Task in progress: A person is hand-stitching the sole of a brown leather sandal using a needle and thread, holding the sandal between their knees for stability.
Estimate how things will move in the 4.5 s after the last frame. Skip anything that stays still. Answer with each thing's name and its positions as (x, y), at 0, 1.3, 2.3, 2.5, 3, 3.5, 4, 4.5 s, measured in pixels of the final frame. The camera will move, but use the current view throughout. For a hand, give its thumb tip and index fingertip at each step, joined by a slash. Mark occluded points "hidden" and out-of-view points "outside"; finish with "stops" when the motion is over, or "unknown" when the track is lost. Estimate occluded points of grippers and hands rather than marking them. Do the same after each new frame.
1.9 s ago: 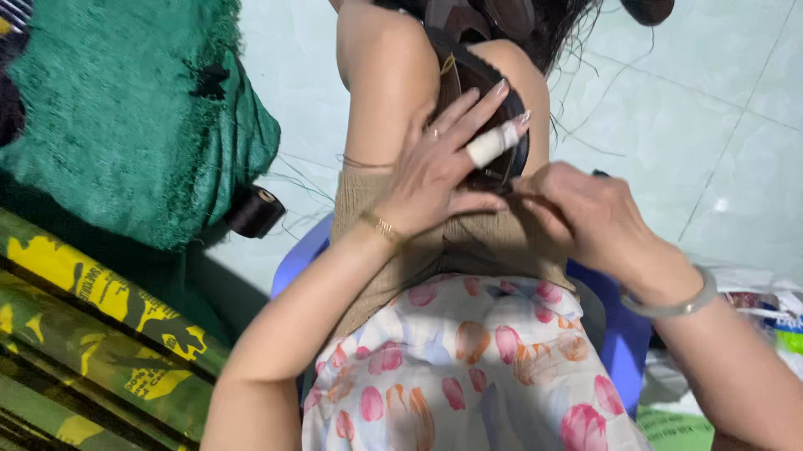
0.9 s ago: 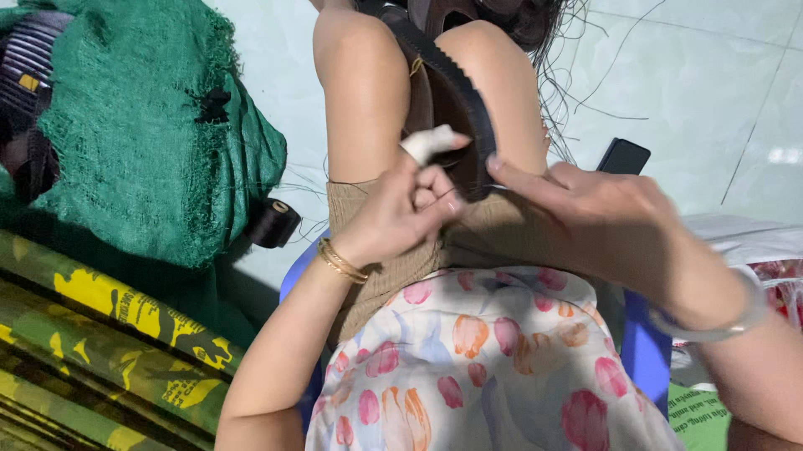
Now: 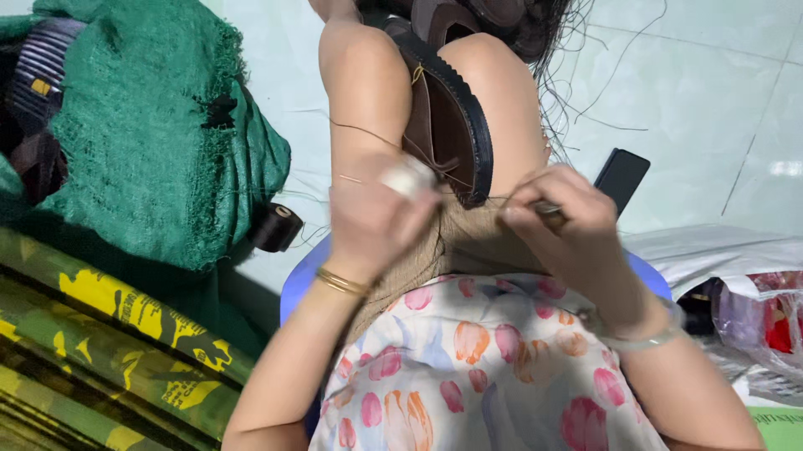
stitching awl needle: (542, 208) hidden hidden (626, 173) (501, 185) (506, 189) (492, 177) (494, 189)
brown stitching thread: (452, 185) (387, 125) (496, 189) (511, 180) (380, 182) (340, 177) (340, 177) (434, 193)
left hand: (424, 188)/(400, 170) (498, 249)/(520, 210) (301, 22)/(337, 84) (479, 200)/(449, 195) (271, 157)/(262, 133) (479, 205)/(468, 119) (485, 202)/(479, 121) (431, 202)/(412, 209)
right hand: (505, 222)/(520, 210) (531, 229)/(498, 227) (563, 184)/(563, 211) (572, 161)/(567, 175) (539, 219)/(491, 187) (557, 219)/(500, 188) (515, 201)/(520, 200) (519, 214)/(479, 171)

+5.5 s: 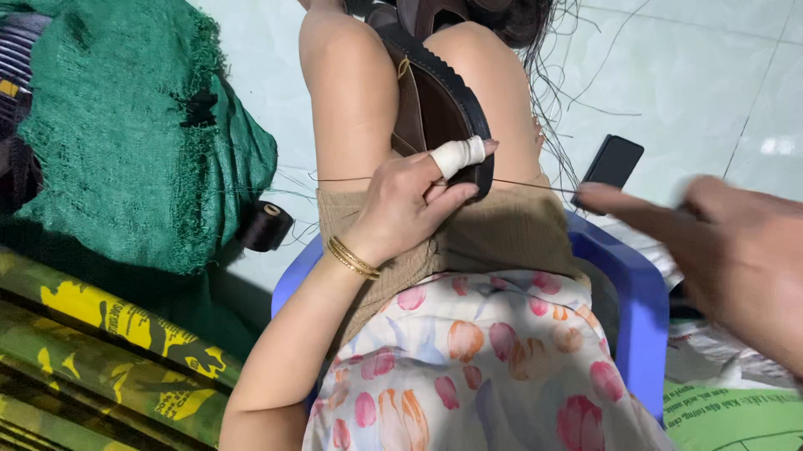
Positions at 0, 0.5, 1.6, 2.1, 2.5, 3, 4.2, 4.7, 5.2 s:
stitching awl needle: (585, 195) hidden (548, 197) (620, 170) (488, 173) (500, 177) (488, 181) (555, 216) (521, 204)
brown stitching thread: (514, 183) (420, 174) (424, 163) (495, 182) (376, 173) (329, 172) (448, 186) (508, 194) (427, 160)
left hand: (473, 192)/(488, 150) (355, 130)/(327, 120) (329, 100)/(362, 93) (384, 127)/(381, 121) (189, 142)/(187, 141) (474, 209)/(460, 119) (445, 213)/(442, 153) (440, 175)/(462, 155) (437, 196)/(423, 189)
right hand: (705, 236)/(588, 204) (580, 207)/(560, 238) (514, 200)/(520, 207) (562, 160)/(554, 188) (535, 204)/(492, 171) (548, 212)/(491, 176) (510, 198)/(483, 165) (647, 262)/(585, 218) (479, 201)/(484, 202)

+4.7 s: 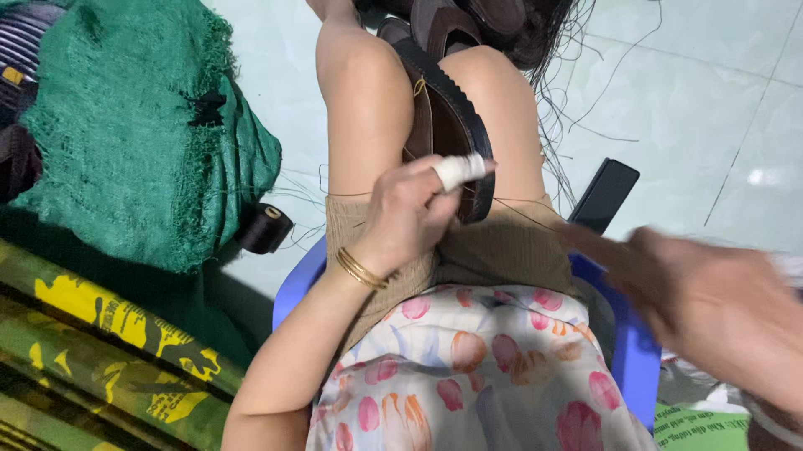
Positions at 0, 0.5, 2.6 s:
brown leather sandal with black sole: (448, 125) (454, 131) (444, 146)
stitching awl needle: (562, 234) (533, 223) (506, 186)
brown stitching thread: (517, 210) (441, 173) (378, 202)
left hand: (454, 189)/(477, 171) (451, 210)/(437, 202) (423, 262)/(418, 252)
right hand: (649, 284)/(592, 238) (493, 218)/(497, 218) (486, 208)/(482, 163)

